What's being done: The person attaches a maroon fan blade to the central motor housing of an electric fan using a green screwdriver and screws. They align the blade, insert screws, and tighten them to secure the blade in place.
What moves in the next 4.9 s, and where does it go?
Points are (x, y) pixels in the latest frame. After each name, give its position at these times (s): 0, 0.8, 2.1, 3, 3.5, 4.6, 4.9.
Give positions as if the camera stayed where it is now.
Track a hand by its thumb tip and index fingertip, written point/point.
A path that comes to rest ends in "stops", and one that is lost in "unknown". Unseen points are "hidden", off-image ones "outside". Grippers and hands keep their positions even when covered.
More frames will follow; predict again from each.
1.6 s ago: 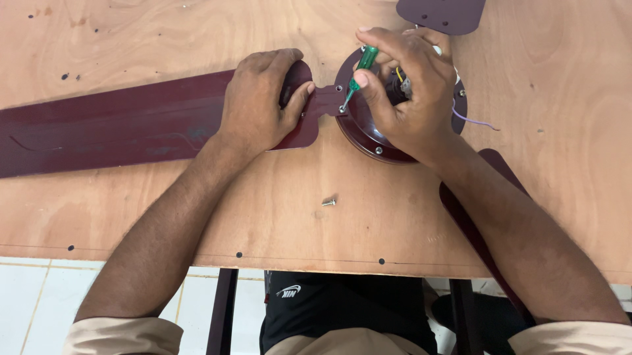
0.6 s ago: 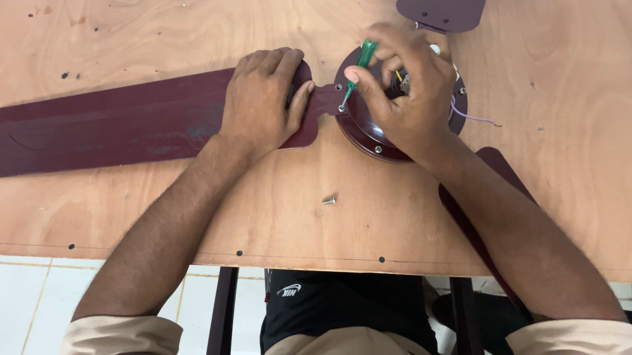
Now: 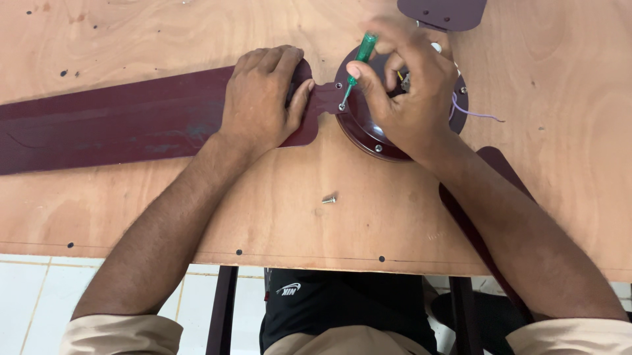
left hand: (309, 84)/(297, 55) (307, 82)/(295, 51) (313, 84)/(299, 52) (315, 87)/(301, 52) (313, 87)/(301, 52) (313, 85)/(302, 48) (340, 127)/(329, 120)
right hand: (350, 63)/(371, 26) (339, 68)/(376, 45) (364, 68)/(377, 40) (363, 70)/(376, 36) (362, 69)/(374, 37) (359, 57)/(376, 22) (360, 57)/(378, 24)

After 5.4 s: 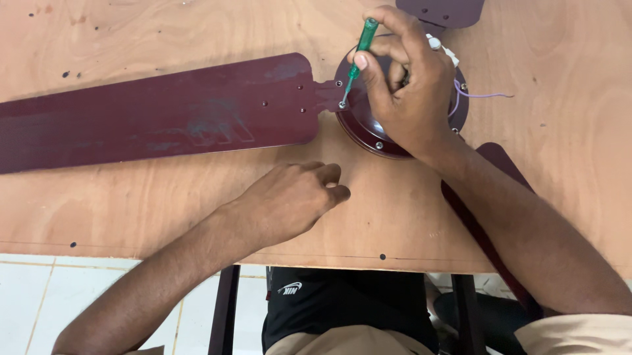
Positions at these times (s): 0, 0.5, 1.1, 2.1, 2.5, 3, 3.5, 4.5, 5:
green screwdriver: (359, 58) (378, 49) (372, 49) (372, 42) (373, 45) (374, 43) (366, 45) (356, 44) (352, 35)
small silver screw: (327, 146) (327, 86) (337, 76) stops
left hand: (322, 198)/(341, 193) (318, 92)/(326, 82) (327, 81)/(333, 70) (334, 81)/(336, 57) (333, 82)/(338, 59) (333, 82)/(340, 62) (335, 83)/(338, 63) (328, 80)/(339, 63) (331, 79)/(332, 56)
right hand: (358, 51)/(377, 22) (387, 44)/(401, 16) (374, 43)/(392, 17) (375, 40)/(397, 13) (371, 41)/(403, 16) (372, 41)/(404, 16) (364, 42)/(398, 15) (360, 43)/(361, 4) (348, 33)/outside

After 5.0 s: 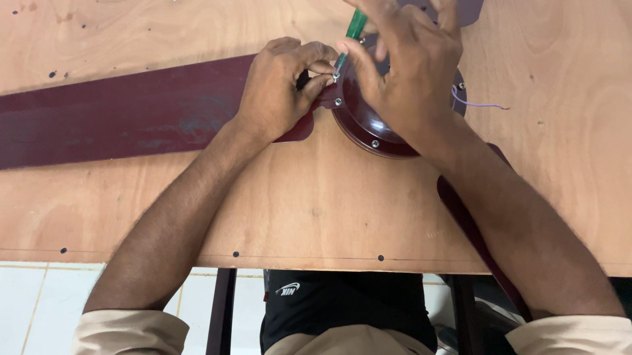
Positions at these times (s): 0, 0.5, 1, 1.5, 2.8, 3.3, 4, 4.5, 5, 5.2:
green screwdriver: (351, 38) (336, 39) (340, 36) (340, 36) (344, 39) (348, 31) (344, 35) (350, 32) (353, 39) (360, 35)
right hand: (347, 37)/outside (324, 47)/(322, 6) (325, 39)/(347, 4) (336, 39)/(344, 3) (343, 42)/outside (336, 45)/(366, 4) (346, 37)/(357, 8) (334, 31)/(364, 3) (341, 30)/(376, 8) (347, 28)/outside

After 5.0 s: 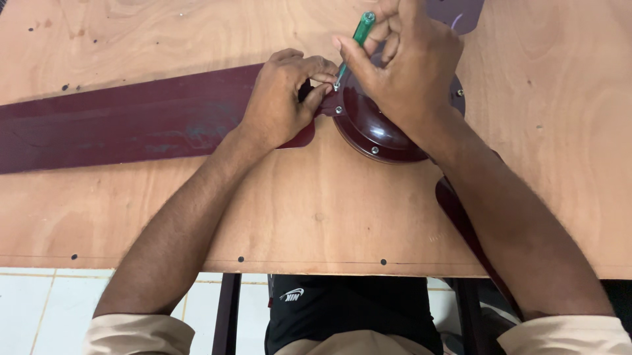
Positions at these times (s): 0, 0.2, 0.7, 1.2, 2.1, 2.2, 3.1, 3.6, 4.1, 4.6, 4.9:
left hand: (326, 88)/(335, 73) (327, 88)/(336, 73) (326, 88)/(335, 73) (326, 89)/(333, 73) (327, 90)/(334, 72) (327, 89)/(334, 72) (323, 89)/(332, 72) (324, 83)/(337, 61) (323, 85)/(338, 60) (325, 82)/(337, 70) (327, 82)/(336, 77)
right hand: (343, 38)/(377, 17) (349, 36)/(383, 4) (346, 40)/(357, 9) (340, 43)/(379, 2) (359, 43)/(370, 18) (347, 39)/(376, 11) (341, 40)/(371, 9) (342, 46)/(359, 20) (339, 45)/(374, 5) (352, 43)/(361, 14) (342, 37)/(367, 18)

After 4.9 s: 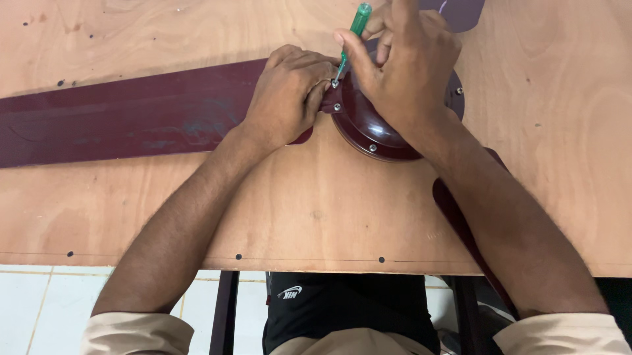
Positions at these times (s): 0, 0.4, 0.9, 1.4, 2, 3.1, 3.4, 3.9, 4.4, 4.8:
green screwdriver: (353, 39) (345, 47) (344, 47) (349, 49) (353, 52) (346, 46) (348, 49) (349, 46) (346, 43) (351, 46)
right hand: (343, 33)/(368, 13) (340, 46)/(357, 13) (345, 47)/(350, 14) (334, 48)/(346, 10) (335, 51)/(365, 29) (346, 50)/(353, 9) (334, 47)/(348, 11) (342, 42)/(359, 13) (348, 40)/(351, 8) (337, 37)/(365, 14)

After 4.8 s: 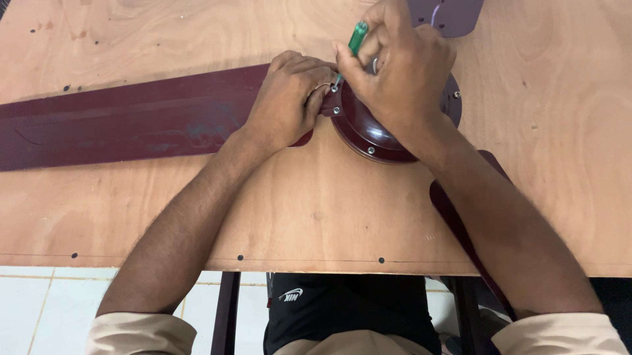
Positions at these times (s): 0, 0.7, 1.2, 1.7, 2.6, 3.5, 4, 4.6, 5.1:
left hand: (326, 85)/(337, 79) (324, 87)/(337, 81) (324, 87)/(334, 79) (329, 89)/(336, 81) (337, 98)/(335, 84) (327, 87)/(337, 78) stops
right hand: (338, 42)/(365, 20) (341, 63)/(345, 31) (334, 53)/(359, 21) (332, 57)/outside (339, 53)/(349, 33) (351, 47)/(343, 27) (339, 45)/(357, 14) (335, 44)/(361, 23) (338, 46)/(365, 21)

